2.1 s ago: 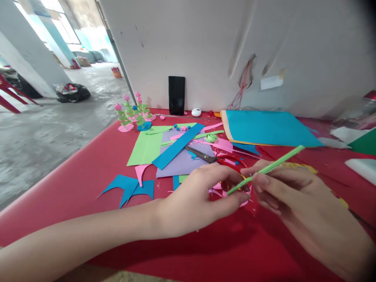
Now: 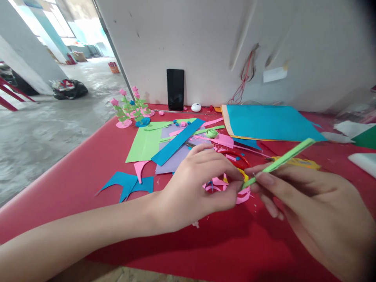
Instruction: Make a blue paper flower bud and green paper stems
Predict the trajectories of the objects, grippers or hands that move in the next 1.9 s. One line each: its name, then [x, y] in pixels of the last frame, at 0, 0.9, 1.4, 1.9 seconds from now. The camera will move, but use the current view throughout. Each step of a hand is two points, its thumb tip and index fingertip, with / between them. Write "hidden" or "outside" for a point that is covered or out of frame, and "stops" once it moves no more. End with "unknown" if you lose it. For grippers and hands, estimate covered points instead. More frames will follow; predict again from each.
rolled green paper stem: [276, 164] [281, 157] [285, 155] [286, 154]
left hand: [237, 183]/[241, 189] [218, 164]/[214, 182] [241, 186]/[230, 182] [233, 169]/[242, 173]
right hand: [258, 176]/[255, 182] [273, 161]/[265, 159] [288, 160]/[269, 164] [275, 159]/[270, 163]

